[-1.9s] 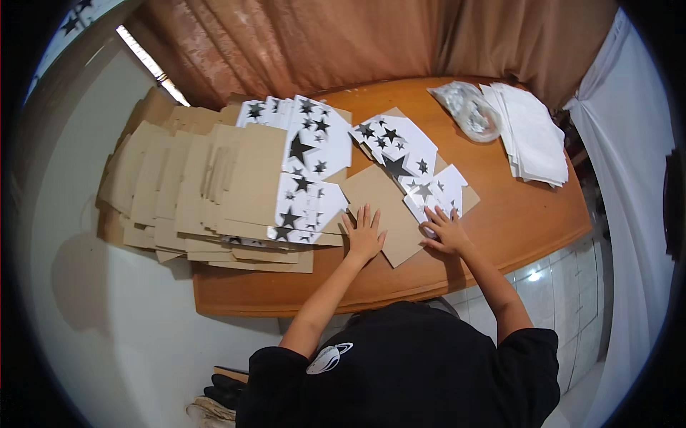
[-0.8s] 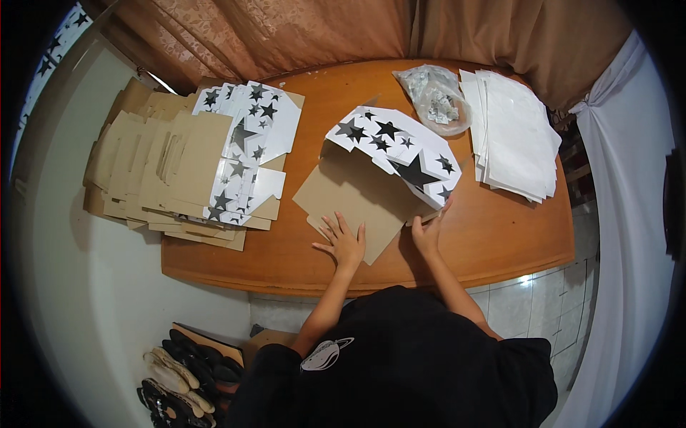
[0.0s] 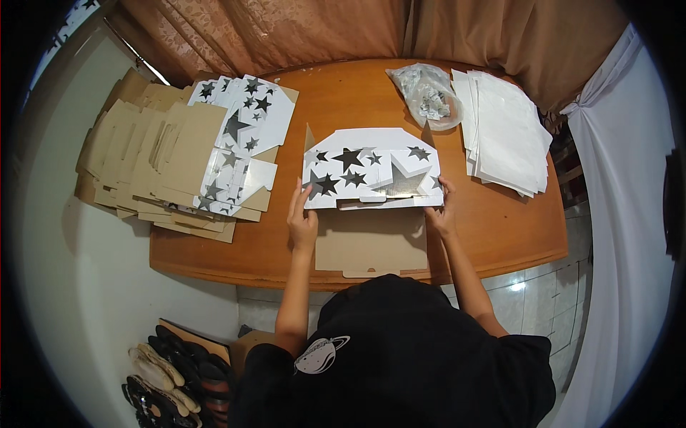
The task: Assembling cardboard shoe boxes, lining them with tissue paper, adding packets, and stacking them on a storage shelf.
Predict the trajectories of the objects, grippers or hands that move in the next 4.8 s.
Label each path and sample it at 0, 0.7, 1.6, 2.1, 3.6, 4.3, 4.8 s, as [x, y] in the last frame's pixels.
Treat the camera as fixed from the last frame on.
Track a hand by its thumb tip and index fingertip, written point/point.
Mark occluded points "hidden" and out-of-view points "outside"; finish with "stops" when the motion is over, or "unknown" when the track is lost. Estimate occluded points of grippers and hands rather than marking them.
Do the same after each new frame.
star-patterned cardboard shoe box: [371, 187] [372, 187] [367, 185] [366, 167] [371, 190] [361, 188] [371, 192]
left hand: [305, 209]/[307, 184] [306, 207]/[313, 188] [310, 209]/[304, 194] [309, 181]/[306, 169] [334, 231]/[315, 211] [338, 231]/[292, 204] [339, 236]/[323, 205]
right hand: [422, 205]/[440, 179] [426, 210]/[440, 180] [432, 202]/[434, 181] [429, 175]/[430, 162] [423, 228]/[427, 199] [389, 165]/[395, 135] [397, 196]/[399, 175]

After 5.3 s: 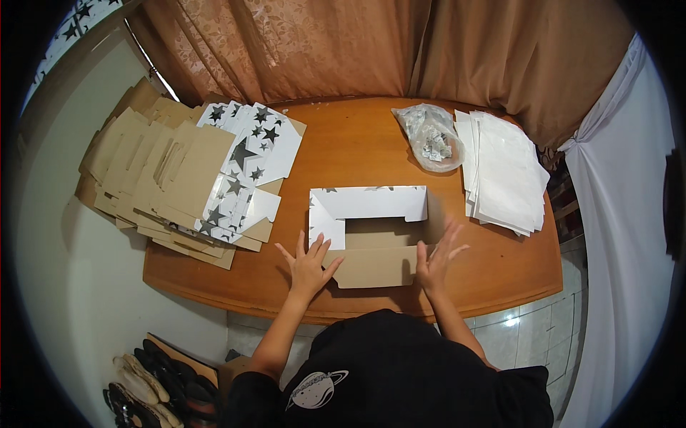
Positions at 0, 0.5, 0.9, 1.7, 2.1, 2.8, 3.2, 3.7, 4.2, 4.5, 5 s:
star-patterned cardboard shoe box: [372, 232] [372, 233] [373, 234] [370, 227] [371, 224] [379, 236] [384, 213] [342, 196] [353, 214] [376, 209] [376, 209]
left hand: [340, 261]/[328, 242] [347, 257]/[331, 237] [364, 246]/[355, 224] [333, 262]/[322, 229] [327, 228]/[297, 206] [347, 243]/[326, 215] [326, 189]/[317, 179] [368, 267]/[357, 278] [380, 255]/[380, 233] [447, 246]/[453, 226] [469, 228]/[474, 213]
right hand: [419, 245]/[449, 222] [390, 254]/[405, 227] [389, 253]/[399, 227] [418, 255]/[420, 235] [413, 231]/[445, 204] [440, 209]/[459, 190] [392, 230]/[405, 204] [384, 257]/[373, 248] [436, 242]/[428, 230] [462, 239]/[464, 226] [483, 234]/[485, 226]

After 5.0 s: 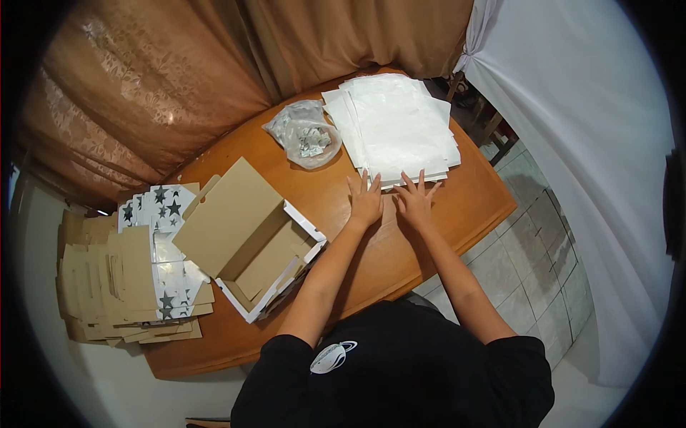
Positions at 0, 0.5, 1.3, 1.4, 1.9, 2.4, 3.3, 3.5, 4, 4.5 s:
star-patterned cardboard shoe box: [253, 241] [253, 241] [253, 241] [253, 241] [266, 255] [280, 252] [280, 252] [280, 252] [289, 260] [288, 262]
white tissue paper sheet: [400, 125] [355, 160] [239, 228] [236, 232] [265, 236] [285, 234] [283, 236] [282, 238] [292, 249] [289, 248]
left hand: [382, 199]/[379, 183] [310, 173]/[299, 161] [234, 272]/[219, 260] [235, 268]/[217, 257] [256, 268]/[230, 252] [269, 274]/[250, 253] [300, 296]/[305, 285] [297, 293]/[304, 277] [281, 258]/[267, 228] [278, 262]/[267, 233]
right hand: [397, 198]/[395, 190] [376, 211]/[376, 216] [293, 275]/[279, 280] [295, 257]/[280, 258] [328, 277]/[309, 274] [310, 236]/[286, 217] stops

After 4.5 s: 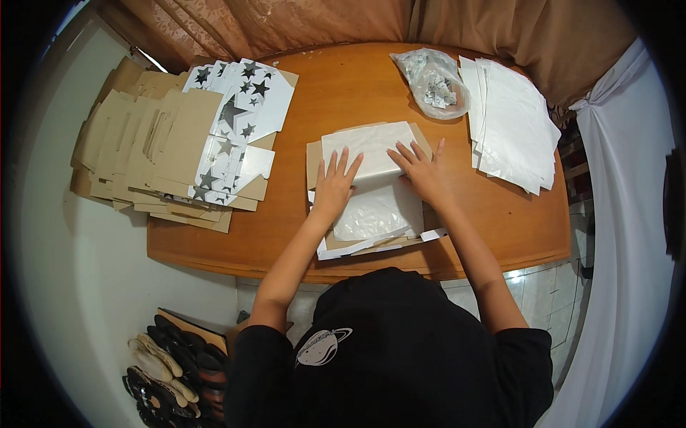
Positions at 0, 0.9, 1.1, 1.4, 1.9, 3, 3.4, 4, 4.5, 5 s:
small silica gel packet: hidden hidden hidden hidden hidden hidden hidden hidden [400, 151] [355, 219]
left hand: [355, 190]/[363, 156] [367, 241]/[388, 209] [363, 244]/[388, 212] [361, 241]/[389, 210] [356, 248]/[365, 208] [379, 223]/[386, 198] [430, 126]/[435, 113] [424, 126]/[421, 120] [370, 133]/[369, 114] [294, 162]/[290, 158]
right hand: [404, 179]/[391, 151] [403, 192]/[390, 158] [396, 200]/[389, 166] [401, 222]/[391, 196] [406, 217]/[392, 194] [418, 213]/[401, 186] [442, 121]/[438, 112] [435, 111]/[437, 110] [408, 153]/[408, 144] [415, 145]/[424, 130]

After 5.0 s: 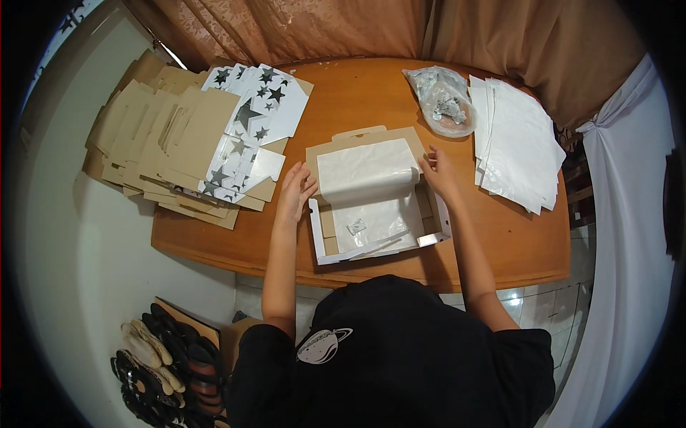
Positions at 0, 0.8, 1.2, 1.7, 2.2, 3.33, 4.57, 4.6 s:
white tissue paper sheet: [370, 195] [377, 208] [378, 222] [374, 218] [375, 219] [373, 219] [366, 220] [366, 220]
left hand: [303, 167]/[300, 164] [326, 197]/[333, 183] [328, 220]/[341, 222] [374, 245]/[361, 242] [375, 249]/[364, 242] [387, 259]/[381, 254] [281, 174]/[313, 174] [280, 178]/[314, 183]
right hand: [420, 159]/[430, 145] [426, 187]/[418, 185] [432, 209]/[415, 207] [402, 241]/[400, 217] [406, 214]/[400, 211] [404, 238]/[415, 240] [459, 157]/[436, 148] [462, 160]/[433, 150]

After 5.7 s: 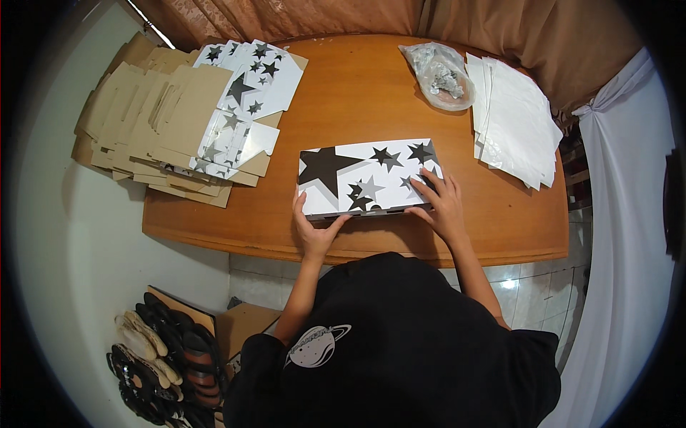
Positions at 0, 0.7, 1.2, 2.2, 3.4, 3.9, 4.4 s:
left hand: [345, 218]/[303, 194] [343, 214]/[310, 195] [345, 221]/[328, 199] [356, 222]/[353, 211] [355, 205]/[357, 192] [343, 167]/[347, 149] [372, 179]/[345, 142]
right hand: [409, 212]/[415, 182] [409, 210]/[406, 188] [409, 208]/[407, 190] [389, 218]/[392, 195] [381, 214]/[378, 203] [371, 189]/[356, 176] [431, 230]/[430, 208]

